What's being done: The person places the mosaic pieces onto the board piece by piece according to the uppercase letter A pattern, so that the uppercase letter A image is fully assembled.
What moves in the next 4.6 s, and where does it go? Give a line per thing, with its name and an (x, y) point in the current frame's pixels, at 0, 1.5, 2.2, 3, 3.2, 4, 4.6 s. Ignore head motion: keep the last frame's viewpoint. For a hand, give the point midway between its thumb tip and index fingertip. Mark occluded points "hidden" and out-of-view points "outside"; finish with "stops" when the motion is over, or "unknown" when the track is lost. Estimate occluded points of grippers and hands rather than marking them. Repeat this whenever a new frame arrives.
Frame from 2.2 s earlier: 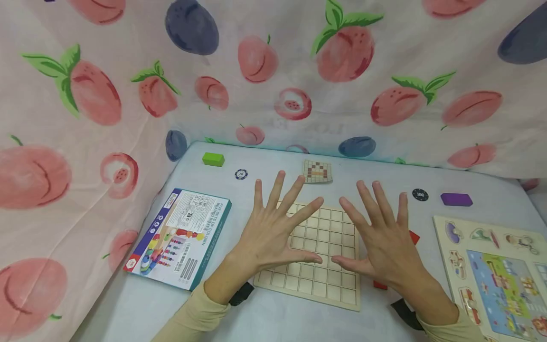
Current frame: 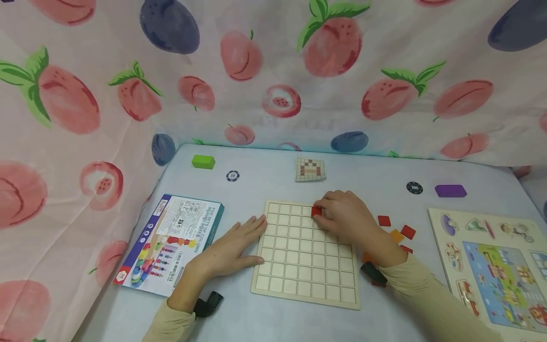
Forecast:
red square tile: (385, 220) hidden (384, 220) (362, 216) (346, 218) (319, 223) (319, 223)
right hand: (317, 213) (364, 220) (383, 224) (362, 218) (346, 219) (321, 226) (361, 227)

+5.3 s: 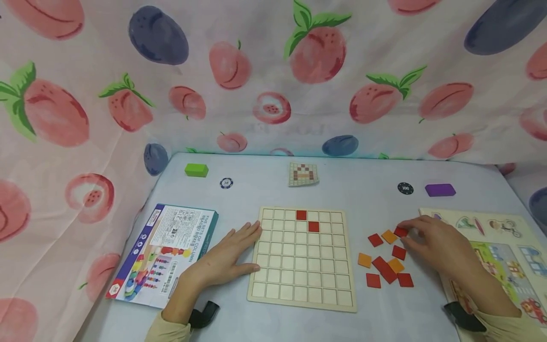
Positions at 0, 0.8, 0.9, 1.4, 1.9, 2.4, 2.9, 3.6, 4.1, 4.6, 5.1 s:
red square tile: (401, 231) (388, 226) (381, 226) (341, 233) (326, 239) stops
red square tile: (375, 240) (375, 240) (375, 240) hidden hidden hidden hidden (376, 239) (364, 237) (328, 250) (327, 251)
right hand: (399, 236) (386, 231) (380, 231) (343, 236) (328, 242) (329, 244) (350, 239) (373, 243) (361, 239) (327, 251) (326, 256)

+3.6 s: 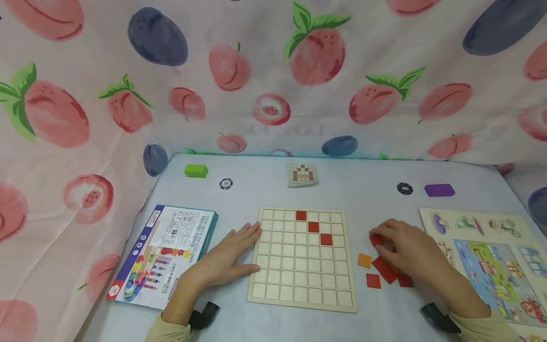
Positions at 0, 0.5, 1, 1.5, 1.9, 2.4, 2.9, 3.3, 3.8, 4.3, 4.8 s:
red square tile: (376, 239) (364, 237) (328, 251) stops
red square tile: (399, 253) (399, 253) (399, 253) (399, 253) (399, 253) (399, 253) (399, 251) (398, 251) (352, 254) (328, 265) (328, 265)
right hand: (373, 243) (361, 240) (327, 251) (326, 256) (332, 254) (382, 255) (398, 258) (398, 257) (352, 257) (329, 269) (331, 270)

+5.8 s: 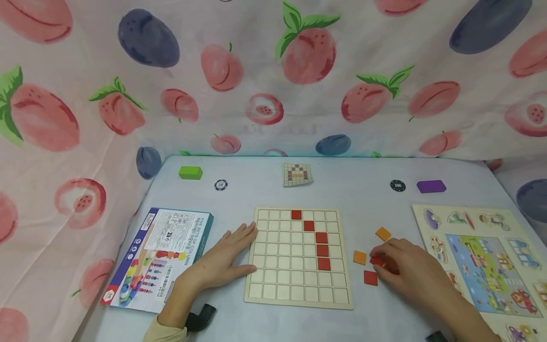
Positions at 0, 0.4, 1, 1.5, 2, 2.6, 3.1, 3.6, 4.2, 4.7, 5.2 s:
red square tile: (377, 261) (376, 259) (329, 235) (286, 226) stops
red square tile: (370, 277) (370, 277) (370, 277) (370, 277) (370, 277) (370, 277) (371, 277) (356, 269) (291, 238) (273, 236) (273, 236)
right hand: (372, 263) (374, 262) (329, 239) (287, 228) (287, 229) (338, 254) (370, 280) (355, 271) (294, 243) (275, 239) (288, 243)

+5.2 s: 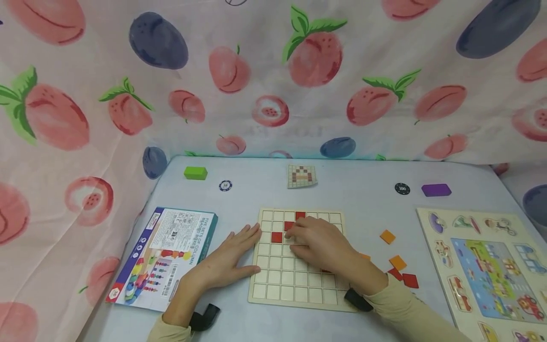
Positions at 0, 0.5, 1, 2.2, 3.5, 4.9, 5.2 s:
red square tile: (395, 275) (395, 275) (395, 275) (310, 248) (276, 249) stops
red square tile: (410, 280) (410, 280) (410, 280) (410, 280) (410, 280) (385, 273) (329, 265)
right hand: (292, 244) (352, 263) (384, 280) (307, 249) (311, 262) (379, 275) (326, 266)

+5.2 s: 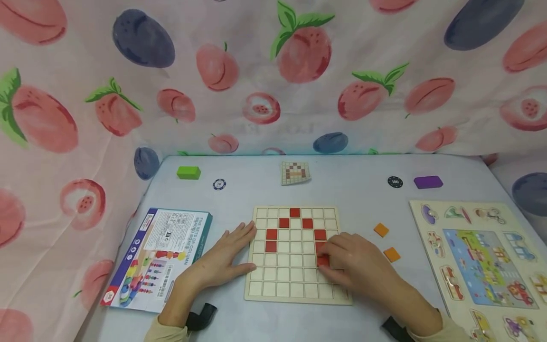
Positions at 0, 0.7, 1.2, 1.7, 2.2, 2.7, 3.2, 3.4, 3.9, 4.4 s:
red square tile: (323, 260) (270, 259) stops
orange square tile: (358, 254) (358, 254) (358, 254) (358, 254) (356, 251) (317, 244) (284, 246) stops
right hand: (321, 261) (271, 262) (289, 259) (349, 252) (353, 252) (315, 245) (284, 251) (284, 251) (341, 233) (378, 232)

